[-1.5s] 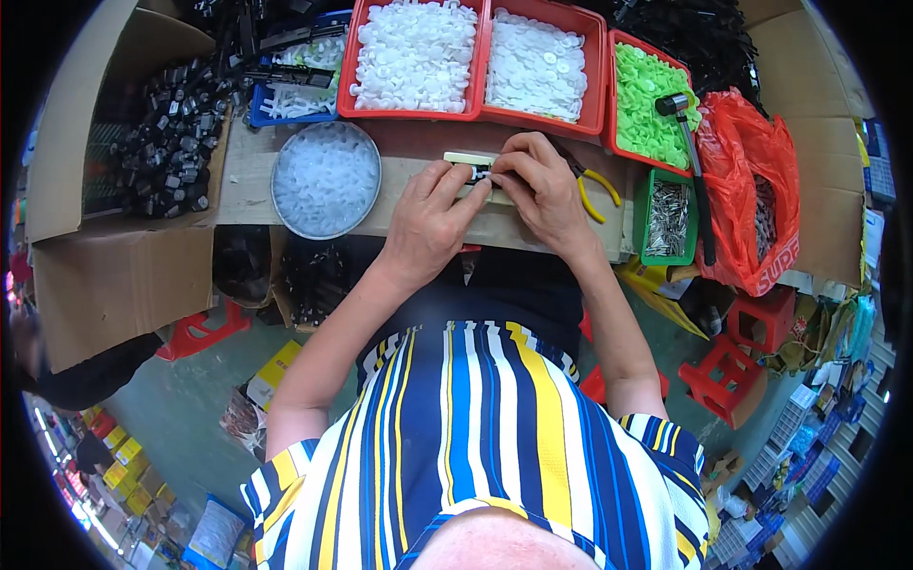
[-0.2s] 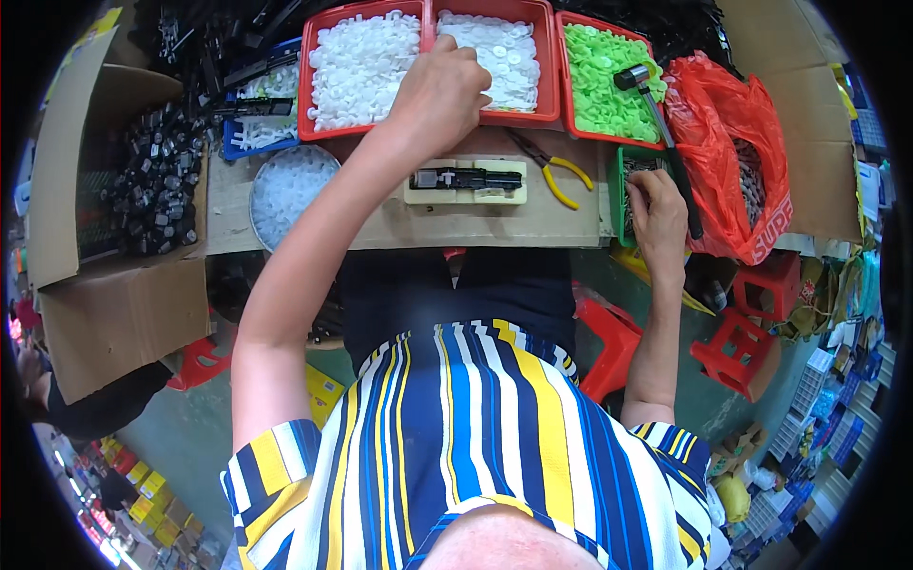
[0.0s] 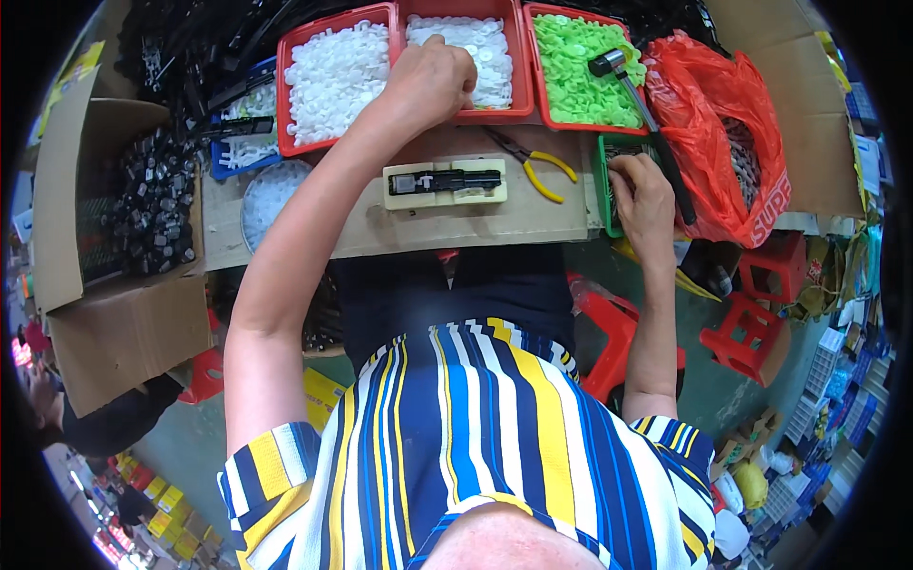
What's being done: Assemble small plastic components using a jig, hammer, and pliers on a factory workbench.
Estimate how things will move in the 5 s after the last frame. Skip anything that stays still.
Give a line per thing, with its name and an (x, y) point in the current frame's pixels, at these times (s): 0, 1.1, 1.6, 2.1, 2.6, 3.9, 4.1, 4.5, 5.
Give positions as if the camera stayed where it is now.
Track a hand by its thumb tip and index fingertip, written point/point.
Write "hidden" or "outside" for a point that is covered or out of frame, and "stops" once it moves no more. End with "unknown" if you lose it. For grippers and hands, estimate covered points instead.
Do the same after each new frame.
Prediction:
small white gear: hidden (506, 152) (481, 154) (475, 157) (453, 169) hidden hidden hidden hidden
left hand: (464, 95)/(460, 82) (500, 153)/(503, 145) (474, 161)/(478, 148) (463, 167)/(467, 150) (440, 184)/(442, 170) (430, 214)/(436, 188) (433, 214)/(438, 191) (475, 177)/(479, 162) (574, 91)/(562, 82)
right hand: (617, 172)/(618, 165) (523, 163)/(526, 150) (494, 169)/(495, 154) (484, 174)/(484, 159) (464, 180)/(465, 168) (455, 189)/(454, 181) (455, 188)/(453, 177) (616, 164)/(620, 155) (623, 175)/(629, 173)

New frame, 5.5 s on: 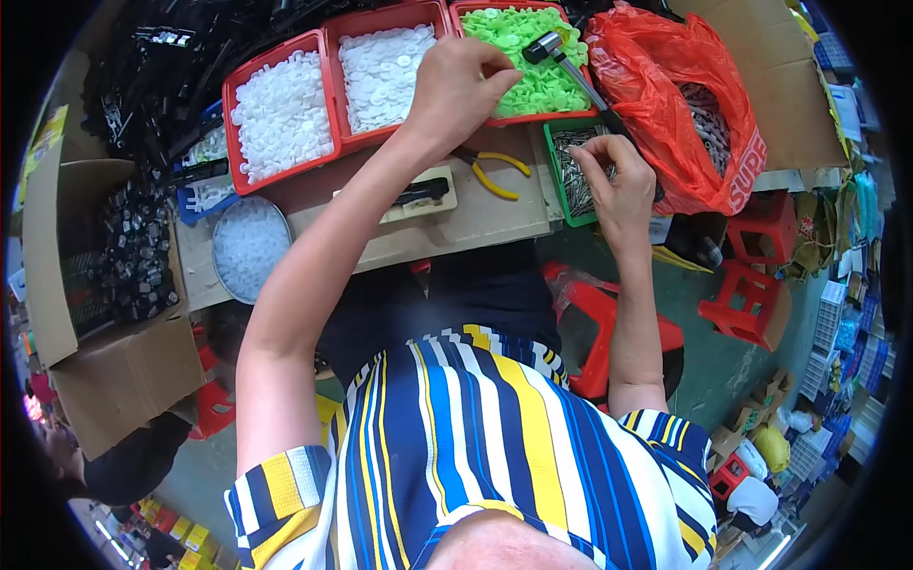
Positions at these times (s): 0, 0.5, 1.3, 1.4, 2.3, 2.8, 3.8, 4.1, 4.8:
small green gear: hidden (444, 138) (439, 156) (435, 161) (397, 188) (395, 200) hidden hidden hidden
small metal pin: (575, 148) (454, 141) (450, 158) (443, 156) hidden hidden hidden hidden hidden
left hand: (513, 75)/(504, 76) (424, 134)/(439, 134) (420, 152)/(433, 146) (416, 157)/(429, 149) (390, 212)/(375, 184) (389, 234)/(396, 203) (390, 231)/(392, 204) (270, 212)/(259, 197) (230, 197)/(219, 194)
right hand: (573, 149)/(588, 152) (454, 137)/(476, 136) (450, 156)/(456, 137) (445, 159)/(443, 137) (411, 188)/(412, 180) (410, 195)/(409, 190) (706, 126)/(704, 105) (699, 120)/(692, 101) (717, 117)/(716, 99)

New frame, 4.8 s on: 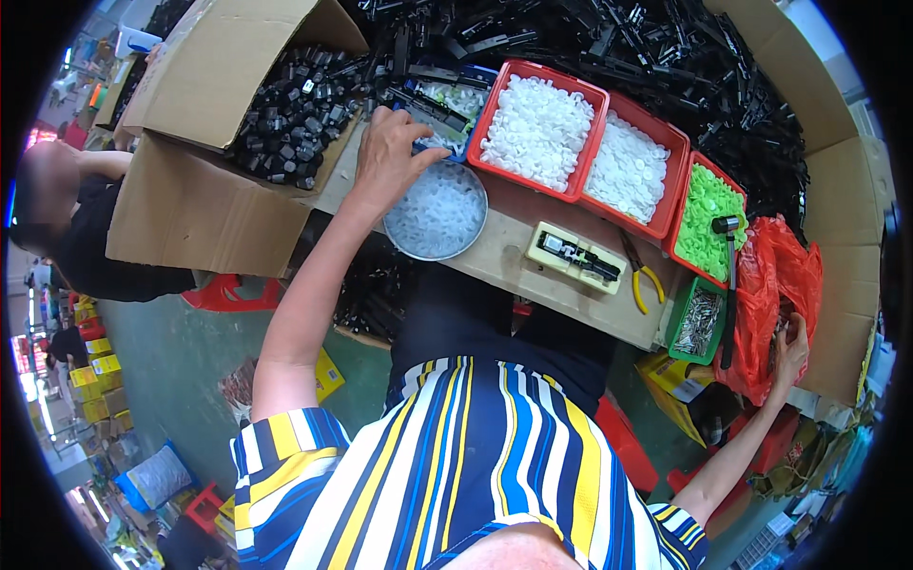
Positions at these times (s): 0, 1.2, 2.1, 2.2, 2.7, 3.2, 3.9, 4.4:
white plastic plunger rod: hidden (425, 136) (509, 211) (525, 220) (421, 249) (444, 242) (539, 259) hidden
gray plastic cylinder: hidden hidden (620, 253) (598, 246) (609, 255) (574, 253) (571, 267) (626, 270)
left hand: (435, 148)/(426, 137) (418, 140)/(411, 136) (490, 208)/(493, 202) (506, 217)/(508, 211) (410, 258)/(413, 250) (428, 253)/(425, 245) (527, 262)/(528, 252) (561, 260)/(565, 240)
right hand: (787, 328)/(794, 313) (791, 320)/(797, 308) (629, 263)/(633, 246) (606, 258)/(609, 243) (616, 264)/(620, 252) (586, 260)/(585, 251) (588, 263)/(581, 259) (638, 269)/(634, 266)

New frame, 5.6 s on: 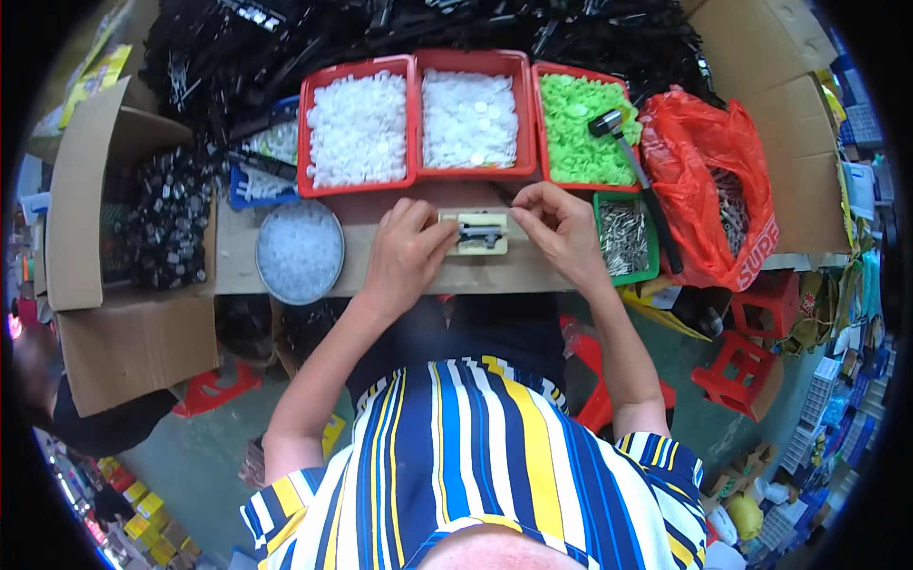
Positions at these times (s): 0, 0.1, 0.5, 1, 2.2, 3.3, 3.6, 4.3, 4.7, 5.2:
black-headed mallet: (642, 180) (642, 180) (642, 180) (642, 180) (642, 180) (642, 180) (642, 180) (642, 180) (642, 172) (547, 258)
black plastic cover: hidden hidden hidden hidden (505, 234) (449, 226) (442, 229) (451, 231) stops
left hand: (449, 238)/(451, 225) (448, 239)/(449, 225) (433, 239)/(435, 217) (424, 240)/(425, 215) (451, 237)/(458, 217) (399, 222)/(393, 200) (381, 222)/(375, 204) (427, 250)/(420, 220) (463, 269)/(452, 219) (457, 257)/(453, 216)
right hand: (515, 210)/(520, 203) (535, 171)/(540, 165) (600, 42)/(601, 28) (598, 36)/(599, 14) (512, 242)/(498, 217) (468, 244)/(470, 214) (455, 245)/(456, 217) (503, 213)/(513, 177) (645, 177)/(651, 165) (548, 259)/(545, 238)

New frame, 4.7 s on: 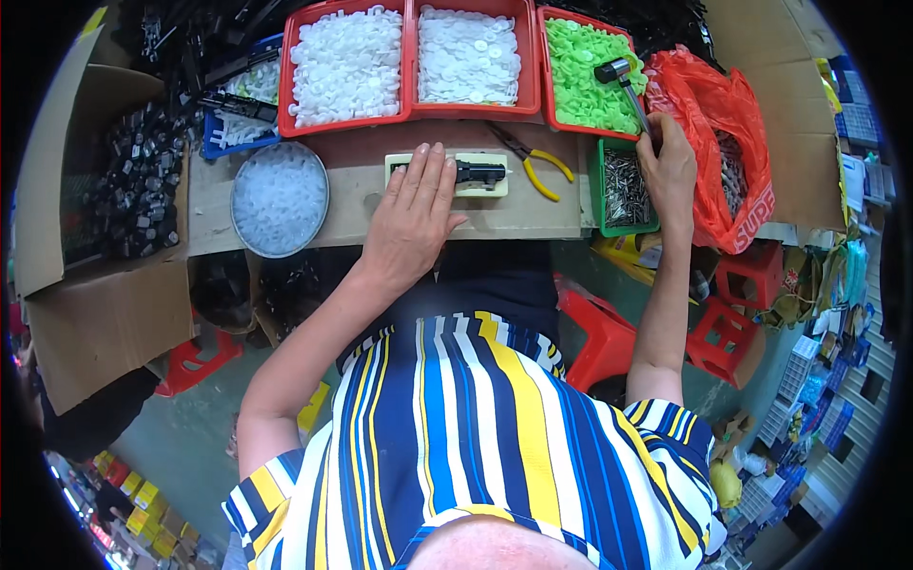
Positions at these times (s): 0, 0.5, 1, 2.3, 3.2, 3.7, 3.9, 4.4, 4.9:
black-headed mallet: (645, 125) (550, 204) (561, 206) (507, 188) (551, 197) (585, 203) (697, 142) (707, 164) (707, 164)
black plastic housing with mechanism: (456, 175) (456, 175) (456, 175) (456, 175) (456, 175) (456, 175) (456, 175) (416, 141) (402, 168)
black plastic cover: (455, 171) (455, 171) (455, 171) (455, 171) (455, 171) (455, 171) (455, 171) (412, 141) (400, 166)
left hand: (457, 217)/(447, 163) (450, 205)/(447, 160) (452, 203)/(447, 159) (438, 226)/(429, 185) (446, 205)/(449, 184) (445, 206)/(449, 185) (439, 192)/(448, 167) (432, 172)/(428, 141) (425, 185)/(415, 156)
right hand: (647, 131)/(653, 120) (550, 207)/(547, 185) (544, 212)/(540, 175) (503, 194)/(494, 163) (525, 197)/(527, 170) (580, 197)/(583, 175) (689, 140)/(696, 124) (587, 178)/(596, 156) (543, 180)/(545, 172)

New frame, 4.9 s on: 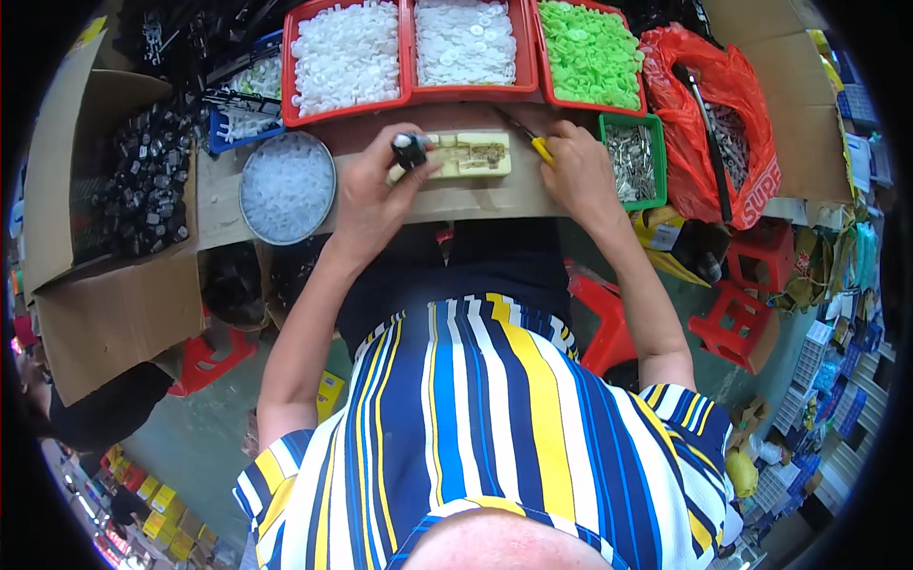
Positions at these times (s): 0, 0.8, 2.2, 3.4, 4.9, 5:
yellow-handled pliers: (539, 144) (509, 179) (514, 187) (532, 157) hidden hidden
black plastic housing with mechanism: (408, 151) (452, 150) (465, 188) (353, 279) hidden hidden
black plastic cover: (405, 150) (448, 151) (464, 187) hidden hidden hidden
black plastic housing shell: (245, 103) (245, 103) (245, 103) (245, 103) (451, 151) (454, 150)
left hand: (432, 168)/(420, 140) (502, 158)/(497, 154) (466, 191)/(473, 220) (367, 287)/(349, 280) (334, 154)/(328, 126) (251, 155)/(248, 137)
right hand: (549, 162)/(551, 154) (505, 209)/(480, 195) (532, 208)/(528, 196) (549, 190)/(543, 159) (469, 172)/(467, 151) (482, 164)/(474, 145)

